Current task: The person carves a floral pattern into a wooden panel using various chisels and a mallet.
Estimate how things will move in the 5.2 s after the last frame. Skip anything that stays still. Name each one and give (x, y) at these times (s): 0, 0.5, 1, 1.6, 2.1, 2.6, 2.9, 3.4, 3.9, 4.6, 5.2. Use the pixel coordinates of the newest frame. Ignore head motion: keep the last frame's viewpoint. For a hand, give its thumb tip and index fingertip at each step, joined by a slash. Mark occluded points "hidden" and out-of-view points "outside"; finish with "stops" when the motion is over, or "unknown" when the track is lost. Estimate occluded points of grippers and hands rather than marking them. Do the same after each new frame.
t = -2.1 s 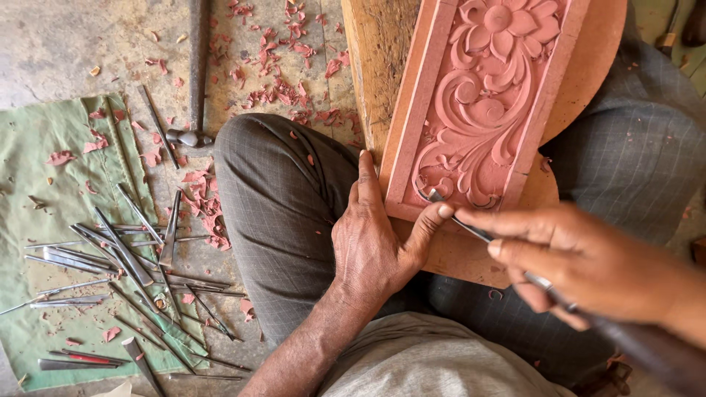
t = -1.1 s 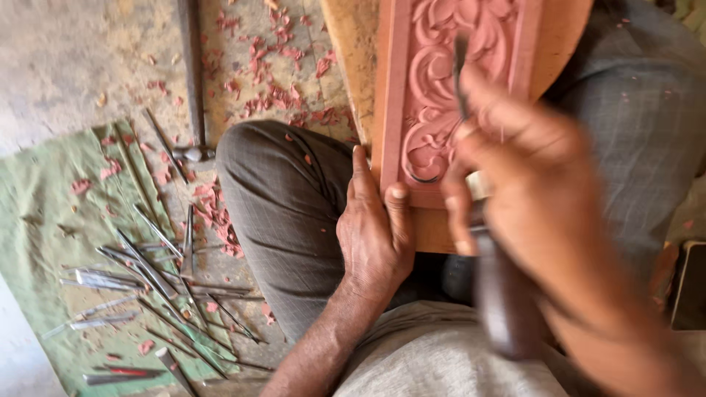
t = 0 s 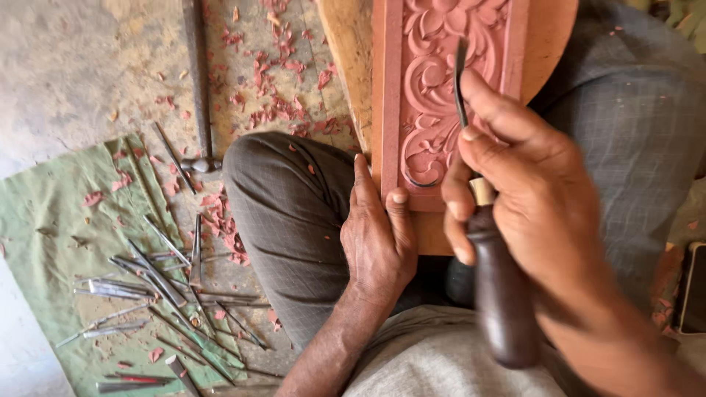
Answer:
pink carved wooden panel on scalloped backing: (450, 105) (459, 97) (459, 100) (459, 108) (466, 101) (461, 105) (458, 111) (462, 105) (457, 110) stops
bent chisel with dark wooden handle: (482, 198) (545, 268) (503, 289) (526, 300) (557, 263) (463, 292) (498, 267) (566, 275) (493, 275) (576, 272) (526, 269)
left hand: (402, 189)/(355, 157) (437, 196)/(354, 160) (424, 192)/(360, 157) (393, 187)/(358, 157) (443, 205)/(362, 149) (419, 195)/(365, 151) (408, 195)/(370, 151) (454, 209)/(378, 158) (429, 202)/(381, 161) (460, 208)/(377, 157) (426, 202)/(374, 155)
right hand: (490, 152)/(478, 100) (489, 225)/(453, 195) (456, 249)/(430, 214) (491, 245)/(454, 196) (498, 233)/(445, 206) (437, 246)/(411, 198) (479, 211)/(449, 159) (512, 235)/(466, 207) (470, 227)/(444, 181) (523, 238)/(468, 217) (509, 227)/(465, 180)

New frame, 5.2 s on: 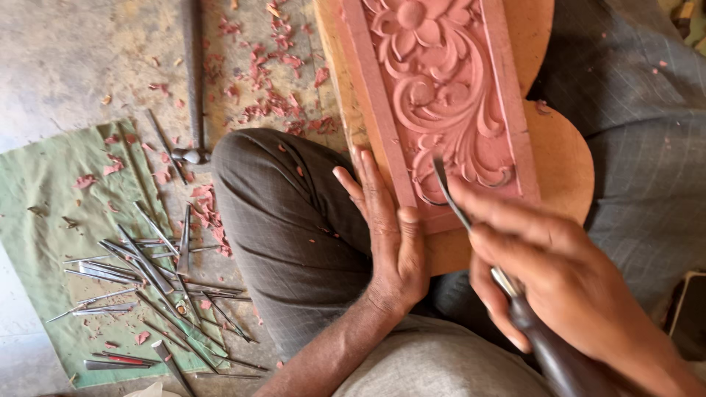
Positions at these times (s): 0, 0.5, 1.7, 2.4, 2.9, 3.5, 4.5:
bent chisel with dark wooden handle: (507, 285) (541, 291) (509, 300) (515, 297) (515, 299) (470, 299) (582, 287)
left hand: (410, 208)/(361, 155) (439, 210)/(366, 157) (430, 210)/(366, 156) (433, 212)/(367, 158) (427, 211)/(365, 159) (410, 211)/(365, 164) (461, 231)/(354, 144)
right hand: (493, 240)/(453, 187) (499, 250)/(450, 225) (476, 256)/(437, 223) (483, 255)/(438, 224) (485, 257)/(443, 225) (449, 255)/(414, 219) (548, 256)/(533, 184)

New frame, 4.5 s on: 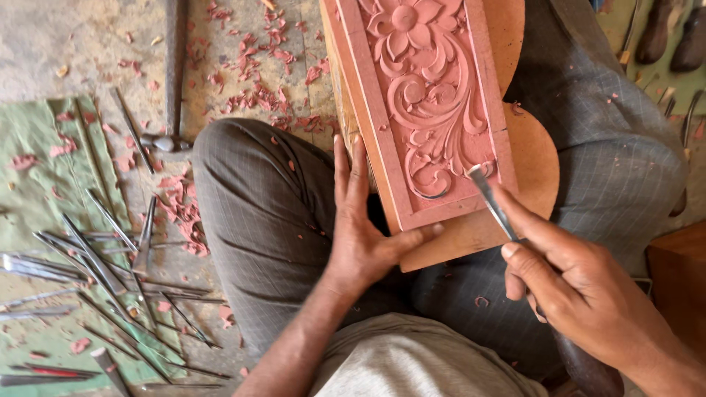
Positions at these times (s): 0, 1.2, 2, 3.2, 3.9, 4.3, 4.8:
pink carved wooden panel on scalloped backing: (430, 112) (425, 84) (422, 77) (428, 72) stops
bent chisel with dark wooden handle: (535, 281) (495, 241) (448, 228) (506, 240) (511, 243) (466, 251) (455, 244)
left hand: (437, 229)/(348, 138) (403, 226)/(337, 184) (405, 233)/(332, 182) (399, 221)/(328, 179) (400, 221)/(329, 175) (402, 230)/(321, 172) (398, 224)/(323, 171)
right hand: (509, 254)/(499, 192) (464, 237)/(421, 193) (425, 211)/(389, 156) (451, 232)/(419, 198) (451, 228)/(424, 197) (429, 226)/(402, 177) (418, 228)/(390, 182)

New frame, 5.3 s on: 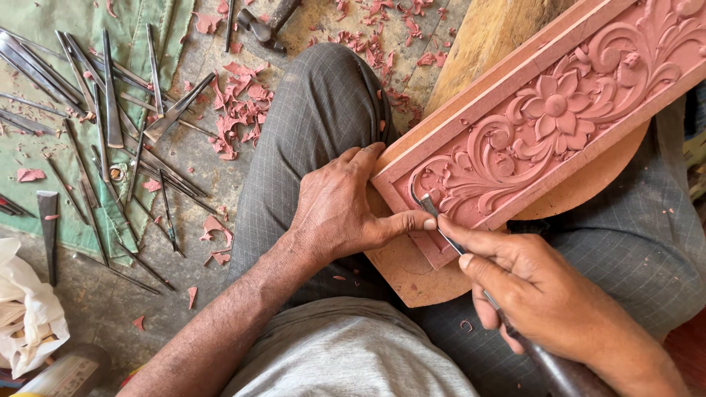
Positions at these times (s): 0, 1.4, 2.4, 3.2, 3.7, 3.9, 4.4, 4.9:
pink carved wooden panel on scalloped backing: (541, 121) (545, 120) (546, 123) (556, 141) (567, 178) (558, 170) outside outside
bent chisel with dark wooden handle: (499, 309) (494, 308) (464, 288) (572, 295) (672, 361) (664, 344) (506, 345) (547, 339)
left hand: (430, 228)/(379, 145) (428, 222)/(378, 144) (427, 220)/(378, 143) (416, 271)/(388, 146) (475, 284)/(422, 180) (486, 277)/(428, 188) (503, 382)/(502, 391) outside
right hand: (466, 264)/(443, 226) (465, 269)/(448, 220) (453, 250)/(457, 188) (542, 278)/(603, 218) (661, 337)/(702, 321) (647, 325)/(691, 304) (546, 341)/(543, 285) outside/(525, 335)

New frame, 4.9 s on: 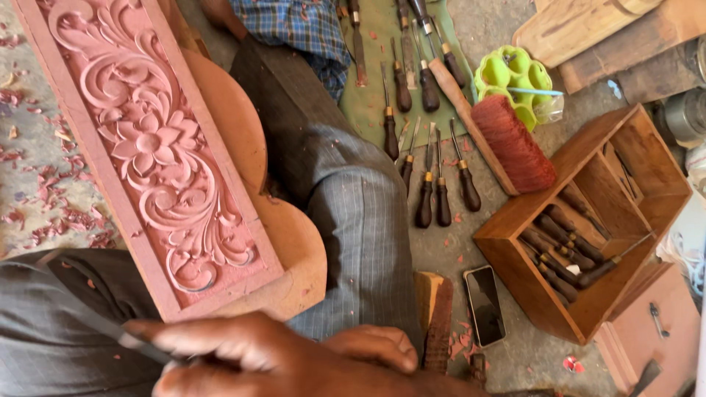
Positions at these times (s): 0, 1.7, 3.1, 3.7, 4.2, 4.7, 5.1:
pink carved wooden panel on scalloped backing: (154, 154) (155, 198) (168, 190) (159, 191) (154, 194) (149, 197) (152, 201)
straight gouge with brass ferrule: hidden (430, 282) (279, 334) (289, 330) (301, 326) (304, 327) (288, 322)
left hand: (344, 380)/(400, 372) (264, 310)/(144, 235) (255, 271)/(134, 214) (250, 266)/(127, 216) (250, 268)/(124, 217) (248, 271)/(120, 216) (238, 265)/(115, 214)
right hand: outside/(154, 380) (413, 276)/(422, 227) (265, 317)/(246, 266) (270, 312)/(247, 265) (279, 310)/(257, 273) (279, 311)/(255, 273) (264, 311)/(233, 268)

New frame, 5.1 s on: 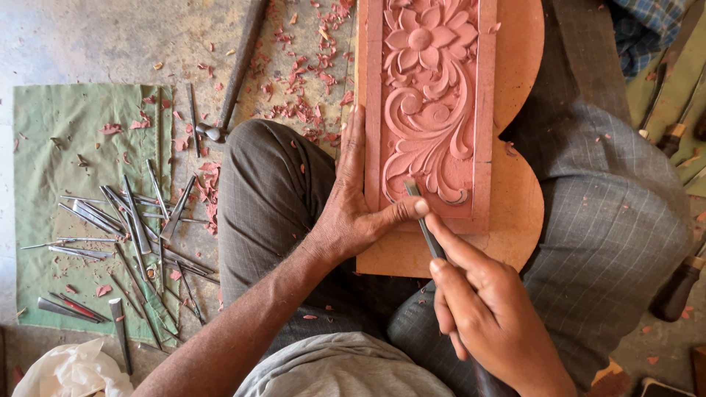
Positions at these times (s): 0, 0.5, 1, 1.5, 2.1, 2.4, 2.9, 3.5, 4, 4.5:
straight gouge with brass ferrule: (452, 298) (451, 295) (460, 309) (460, 310) (462, 307) (462, 304) (468, 307) (473, 307) (480, 320) (437, 321)
left hand: (427, 212)/(355, 109) (427, 214)/(356, 115) (429, 223)/(356, 113) (429, 225)/(356, 114) (429, 223)/(355, 114) (428, 213)/(356, 111) (429, 220)/(356, 114) (428, 217)/(355, 112) (427, 248)/(355, 114) (431, 234)/(357, 114)
right hand: (436, 272)/(423, 214) (435, 269)/(426, 217) (441, 281)/(434, 228) (441, 280)/(433, 228) (444, 277)/(432, 227) (445, 272)/(432, 223) (449, 269)/(433, 217) (453, 268)/(436, 219) (469, 284)/(469, 224) (430, 281)/(432, 228)

